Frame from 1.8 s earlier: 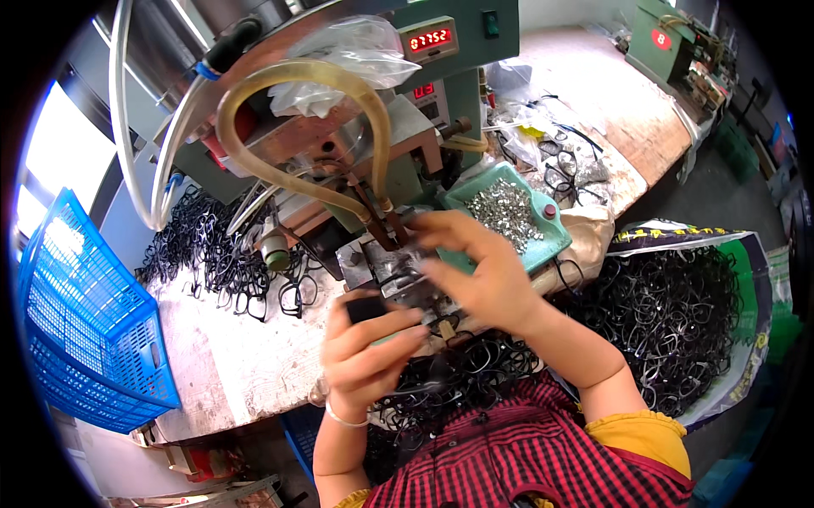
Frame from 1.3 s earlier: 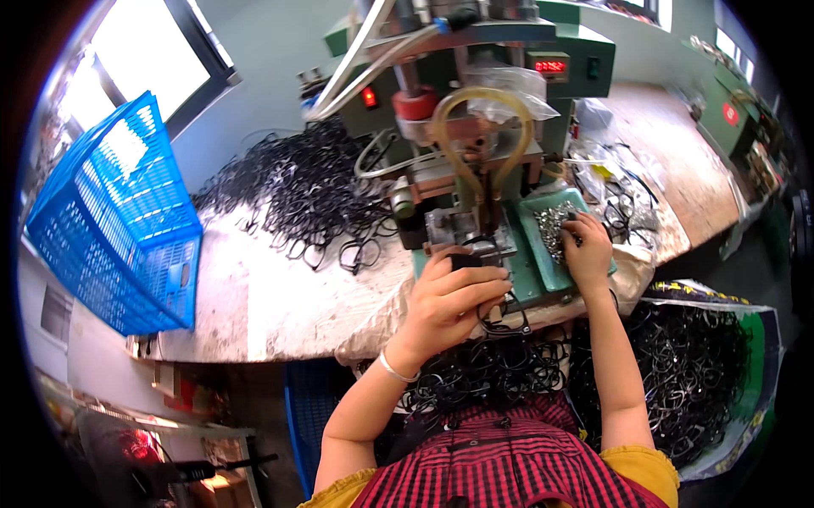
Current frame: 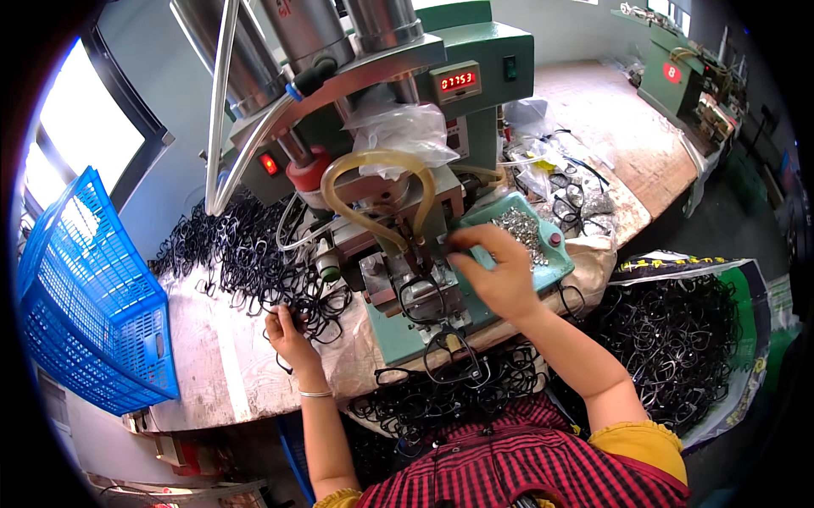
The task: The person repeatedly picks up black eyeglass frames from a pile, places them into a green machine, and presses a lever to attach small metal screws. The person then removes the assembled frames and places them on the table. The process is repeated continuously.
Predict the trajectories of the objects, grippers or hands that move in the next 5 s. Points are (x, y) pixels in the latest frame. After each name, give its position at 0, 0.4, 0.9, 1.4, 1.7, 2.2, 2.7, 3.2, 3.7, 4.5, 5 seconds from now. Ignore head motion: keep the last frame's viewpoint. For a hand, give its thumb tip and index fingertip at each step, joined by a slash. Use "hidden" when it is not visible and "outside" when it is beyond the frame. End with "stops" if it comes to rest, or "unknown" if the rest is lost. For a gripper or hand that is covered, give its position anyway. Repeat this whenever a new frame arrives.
black eyeglass frame: (290, 333) (281, 287) (441, 330) (439, 329) (439, 329) (439, 329) (439, 329) hidden hidden hidden hidden
black eyeglass frame: hidden hidden hidden hidden hidden (302, 312) (302, 302) (415, 335) (437, 319) (439, 329) (439, 329)
left hand: (279, 310)/(286, 312) (297, 296)/(298, 283) (439, 340)/(444, 332) (404, 363)/(403, 351) (316, 294)/(306, 291) (322, 310)/(312, 315) (307, 291)/(306, 295) (455, 375)/(419, 378) (485, 351)/(459, 358) (310, 281)/(303, 281) (285, 282)/(287, 295)
right hand: (457, 262)/(457, 244) (428, 267)/(435, 227) (505, 252)/(507, 236) (525, 236)/(523, 226) (518, 223)/(514, 217) (564, 269)/(565, 262) (444, 263)/(451, 229) (448, 278)/(445, 235) (495, 253)/(494, 241) (506, 238)/(507, 231) (469, 259)/(468, 239)

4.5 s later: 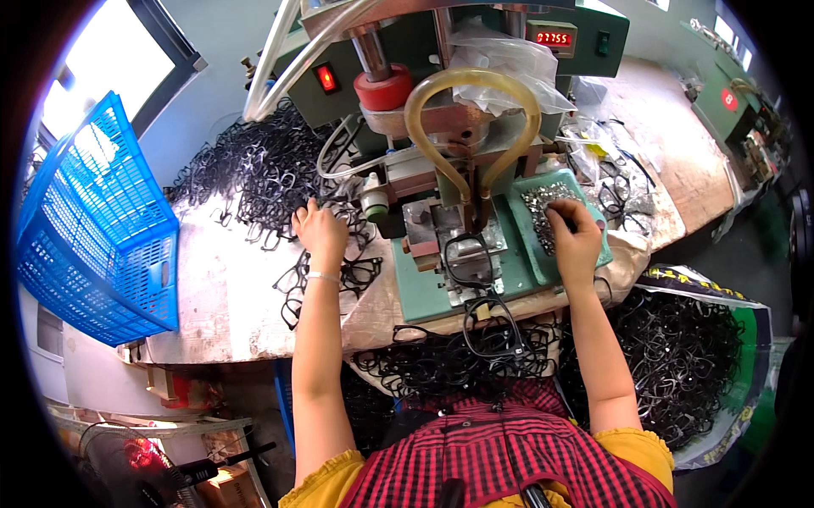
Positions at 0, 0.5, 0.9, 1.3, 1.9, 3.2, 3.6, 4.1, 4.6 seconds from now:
black eyeglass frame: hidden (304, 228) (297, 260) (483, 308) (482, 296) (482, 296) hidden hidden hidden
black eyeglass frame: hidden hidden hidden hidden hidden (324, 269) (441, 304) (463, 291) (476, 301)
left hand: (336, 221)/(328, 220) (311, 219)/(311, 233) (299, 278)/(307, 256) (482, 309)/(488, 298) (412, 329)/(407, 313) (344, 264)/(346, 265) (490, 345)/(471, 348) (511, 341)/(505, 337) (256, 316)/(252, 313)
right hand: (553, 215)/(555, 208) (520, 228)/(523, 206) (480, 227)/(495, 186) (537, 227)/(541, 207) (536, 213)/(538, 203) (489, 225)/(500, 194) (483, 242)/(492, 193) (545, 228)/(549, 220) (587, 215)/(585, 209)

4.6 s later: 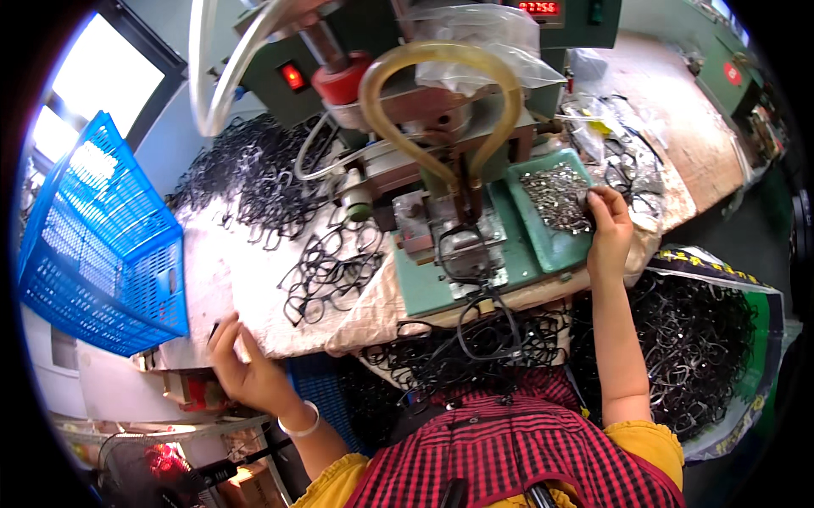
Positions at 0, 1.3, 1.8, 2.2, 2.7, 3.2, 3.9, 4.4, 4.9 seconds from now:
black eyeglass frame: hidden (339, 321) (471, 283) (466, 284) (472, 290) (472, 290) hidden hidden hidden
black eyeglass frame: hidden hidden hidden hidden hidden (299, 249) (390, 328) (464, 294) (482, 294)
left hand: (253, 324)/(248, 321) (361, 348)/(342, 324) (520, 338)/(498, 332) (486, 356)/(477, 336) (324, 271)/(327, 257) (310, 249)/(307, 235) (421, 320)/(420, 316) (481, 302)/(493, 289) (263, 310)/(258, 301)
right hand: (588, 193)/(586, 187) (467, 219)/(483, 170) (556, 209)/(559, 197) (549, 190)/(549, 178) (564, 184)/(560, 174) (531, 217)/(532, 201) (476, 226)/(486, 174) (533, 183)/(534, 175) (583, 195)/(582, 186)

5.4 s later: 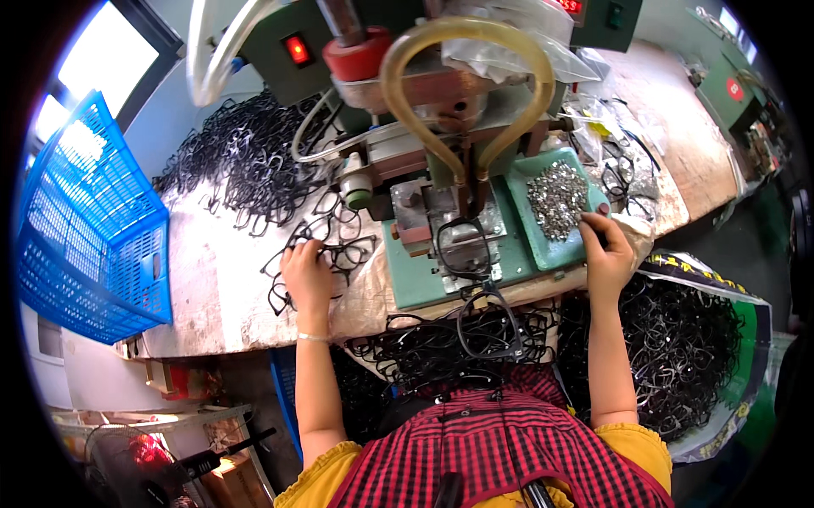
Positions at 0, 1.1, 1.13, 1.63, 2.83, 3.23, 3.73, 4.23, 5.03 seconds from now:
black eyeglass frame: (305, 248) (478, 290) (479, 290) (474, 286) (474, 286) hidden hidden hidden hidden
black eyeglass frame: hidden hidden hidden (346, 254) (337, 232) (364, 319) (483, 292) stops
bunch of black eyeglass frames: (458, 351) (458, 351) (458, 351) (458, 351) (458, 351) (458, 351) (458, 351) (448, 342) (418, 364)
left hand: (318, 256)/(319, 247) (483, 297)/(493, 287) (483, 297)/(493, 287) (384, 311)/(384, 304) (323, 231)/(328, 225) (376, 318)/(366, 315) (476, 298)/(490, 283) (526, 384)/(530, 357) (305, 289)/(297, 293)
right hand: (582, 227)/(585, 218) (561, 205)/(565, 192) (560, 206)/(564, 194) (567, 194)/(563, 183) (487, 209)/(502, 172) (484, 224)/(491, 175) (560, 202)/(565, 195) (564, 195)/(567, 191) (538, 222)/(539, 205)

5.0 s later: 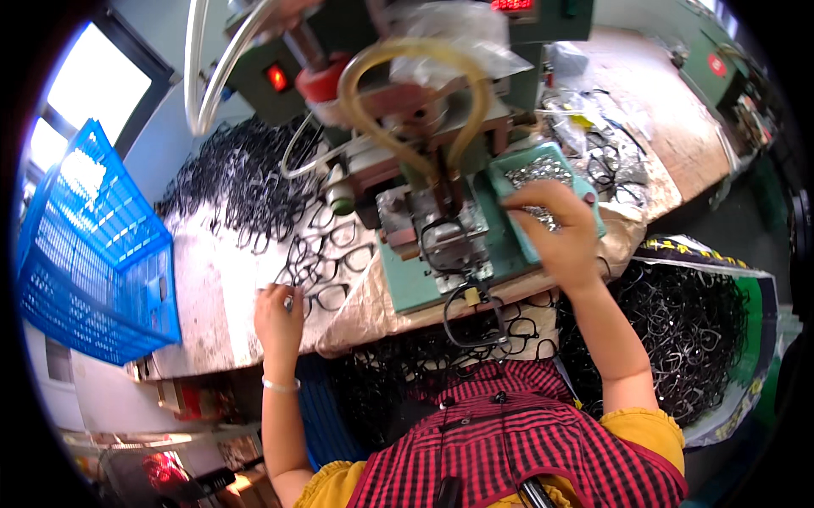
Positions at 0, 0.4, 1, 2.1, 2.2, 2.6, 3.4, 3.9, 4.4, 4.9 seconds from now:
black eyeglass frame: (287, 287) (257, 259) (460, 285) (462, 281) (462, 281) (462, 281) hidden hidden hidden hidden
black eyeglass frame: (320, 300) (320, 300) (320, 300) (320, 300) (320, 300) (315, 297) (459, 285) stops
black eyeglass frame: hidden (341, 256) (341, 256) (341, 256) (341, 256) (341, 256) (341, 256) (341, 256) (341, 256) (297, 250)
bunch of black eyeglass frames: (413, 362) (413, 362) (413, 362) (373, 375) (370, 398) (357, 391) stops
left hand: (306, 303)/(299, 307) (261, 260)/(262, 270) (466, 292)/(473, 281) (413, 375)/(394, 366) (381, 392)/(364, 389) (308, 312)/(306, 287) (461, 260)/(477, 281) (451, 267)/(484, 288) (300, 264)/(295, 251) (307, 252)/(304, 239)
right hand: (518, 217)/(517, 200) (462, 209)/(475, 167) (559, 183)/(569, 153) (556, 201)/(556, 192) (564, 210)/(565, 200) (481, 203)/(483, 174) (521, 191)/(528, 151) (536, 205)/(542, 195) (542, 190)/(540, 182) (566, 230)/(565, 218)

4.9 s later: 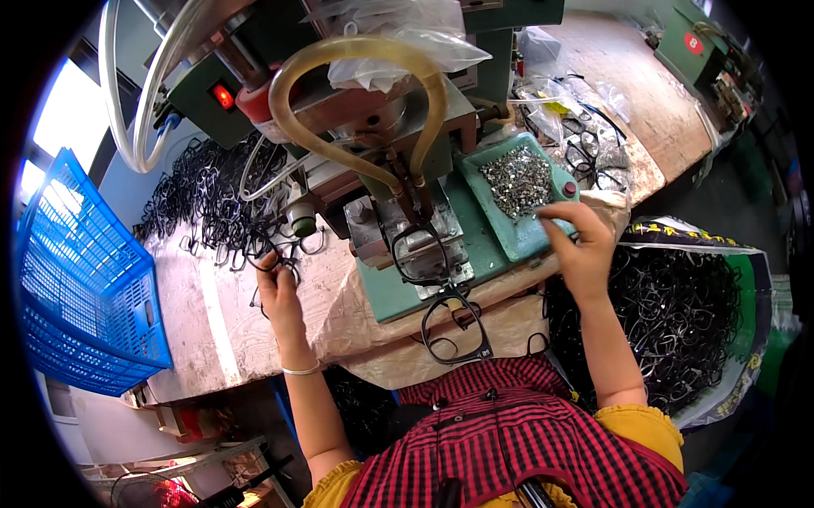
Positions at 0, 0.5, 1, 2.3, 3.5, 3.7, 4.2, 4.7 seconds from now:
black eyeglass frame: (273, 264) (286, 270) (431, 293) (447, 290) hidden hidden hidden hidden
black eyeglass frame: hidden hidden hidden (246, 286) (435, 292) (436, 293) (444, 289) (444, 289)
left hand: (284, 266)/(280, 252) (289, 279)/(291, 264) (441, 297)/(447, 286) (243, 285)/(247, 289) (445, 304)/(451, 289) (444, 301)/(451, 288) (261, 281)/(242, 265) (281, 264)/(275, 253)
right hand: (546, 223)/(545, 211) (430, 213)/(440, 169) (516, 178)/(522, 143) (568, 227)/(569, 216) (546, 183)/(547, 164) (541, 216)/(542, 207) (542, 199)/(545, 193) (567, 226)/(568, 217)

